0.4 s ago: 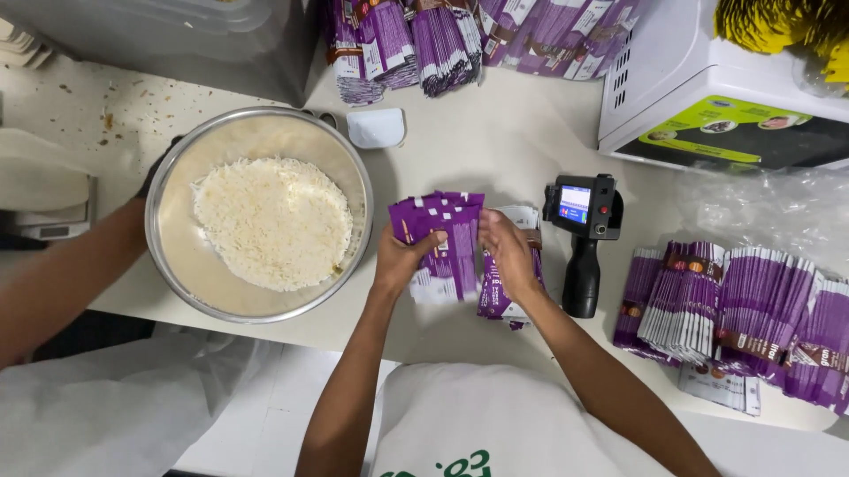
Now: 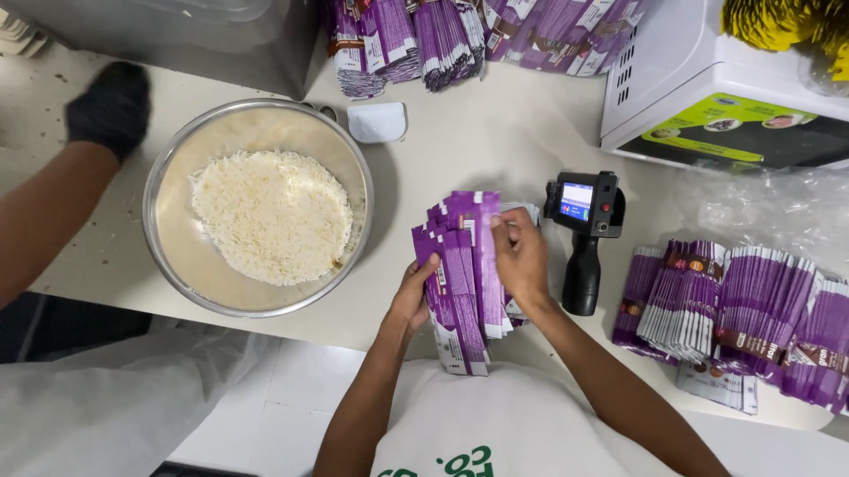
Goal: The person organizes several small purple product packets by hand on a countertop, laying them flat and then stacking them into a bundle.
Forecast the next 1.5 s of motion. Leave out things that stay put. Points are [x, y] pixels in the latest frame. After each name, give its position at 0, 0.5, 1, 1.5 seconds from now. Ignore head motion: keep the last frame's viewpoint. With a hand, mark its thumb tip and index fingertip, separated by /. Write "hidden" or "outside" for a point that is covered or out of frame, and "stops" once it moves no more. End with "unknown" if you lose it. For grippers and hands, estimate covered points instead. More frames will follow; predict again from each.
bunch of purple product packets: [460, 276] [476, 264] [464, 270] [459, 265]
left hand: [441, 255]/[447, 253] [431, 236]/[454, 236] [421, 249]/[444, 248] [434, 239]/[438, 239]
right hand: [496, 222]/[492, 225] [523, 207]/[519, 202] [473, 243]/[476, 237] [486, 225]/[474, 251]

